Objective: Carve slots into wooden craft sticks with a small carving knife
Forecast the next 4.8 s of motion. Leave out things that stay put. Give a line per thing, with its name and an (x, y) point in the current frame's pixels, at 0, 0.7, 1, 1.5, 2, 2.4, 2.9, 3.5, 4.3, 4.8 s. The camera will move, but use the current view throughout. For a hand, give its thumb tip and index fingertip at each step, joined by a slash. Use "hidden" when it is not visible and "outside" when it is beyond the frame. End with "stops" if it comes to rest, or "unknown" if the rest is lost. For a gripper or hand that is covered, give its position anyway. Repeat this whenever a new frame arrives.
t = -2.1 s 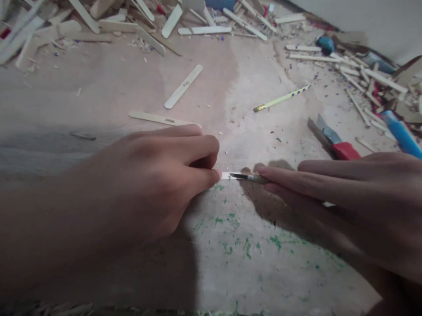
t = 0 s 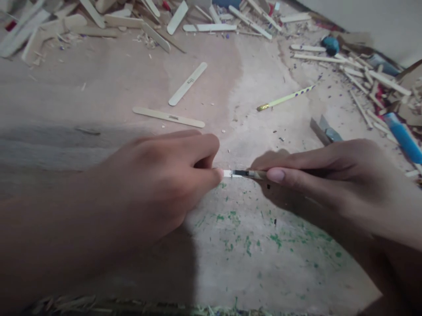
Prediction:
left hand: (203, 162)/(194, 196) (198, 161)/(196, 188) (201, 159)/(199, 187) (202, 159)/(193, 189) (199, 158)/(195, 190) (196, 161)/(202, 183) (200, 157)/(195, 188) (200, 164)/(197, 192) (210, 164)/(200, 190) (206, 161)/(195, 193)
right hand: (256, 174)/(264, 196) (262, 187)/(248, 176) (262, 181)/(250, 174) (255, 181)/(264, 189) (255, 177)/(268, 189) (253, 175)/(267, 190) (254, 171)/(267, 182) (263, 183)/(257, 175) (248, 213)/(246, 182) (261, 175)/(262, 178)

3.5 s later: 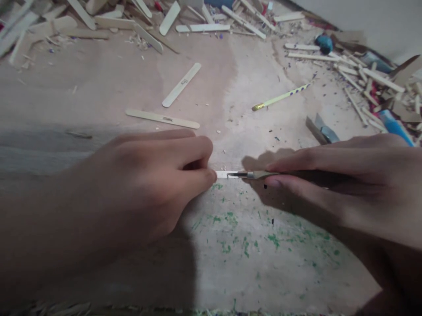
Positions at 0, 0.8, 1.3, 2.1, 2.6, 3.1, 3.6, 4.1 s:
small wooden-handled carving knife: (270, 176) (269, 179) (266, 172) (273, 165) (272, 163) (273, 167) (274, 171) hidden
wooden craft stick: (225, 175) (224, 175) (223, 171) (228, 169) (230, 176) (226, 163) (225, 171) (225, 174)
left hand: (195, 165)/(193, 193) (205, 165)/(196, 192) (201, 162)/(192, 194) (209, 164)/(196, 184) (202, 161)/(201, 181) (213, 158)/(199, 175) (209, 158)/(196, 180) (203, 160)/(196, 179)
right hand: (259, 183)/(253, 176) (244, 214)/(243, 183) (257, 175)/(259, 178) (249, 172)/(269, 185) (253, 162)/(276, 182) (259, 168)/(267, 182) (263, 178)/(260, 174) unknown

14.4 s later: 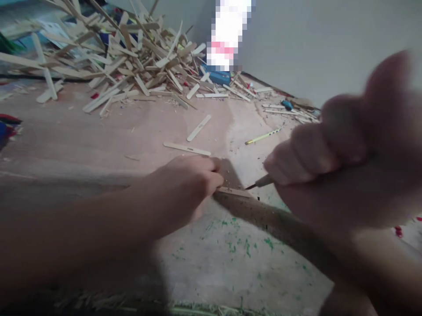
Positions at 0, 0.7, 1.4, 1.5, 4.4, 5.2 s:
small wooden-handled carving knife: (272, 178) (276, 199) (263, 207) (265, 209) (266, 216) (264, 215)
wooden craft stick: (225, 190) (227, 196) (229, 200) (230, 202) (236, 211) (235, 211)
left hand: (203, 185)/(211, 195) (210, 182)/(210, 204) (219, 187)/(226, 198) (217, 198)/(241, 193) (215, 208)/(204, 229) (224, 207)/(206, 222)

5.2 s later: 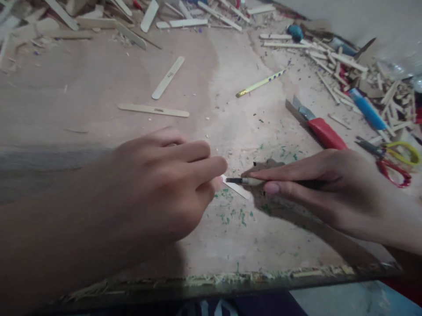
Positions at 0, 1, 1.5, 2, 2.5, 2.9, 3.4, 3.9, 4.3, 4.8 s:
left hand: (210, 179)/(195, 198) (199, 187)/(192, 204) (192, 185)/(190, 205) (186, 185)/(186, 207) (189, 186)/(193, 204) (187, 184)/(185, 212) (190, 184)/(196, 201) (193, 183)/(192, 204) (183, 191)/(176, 219) (192, 189)/(179, 217)
right hand: (257, 190)/(240, 193) (254, 191)/(247, 206) (262, 192)/(241, 183) (263, 198)/(240, 187) (264, 187)/(243, 182) (264, 184)/(239, 184) (253, 185)/(236, 191) (271, 185)/(243, 182) (261, 186)/(234, 184) (255, 186)/(234, 192)

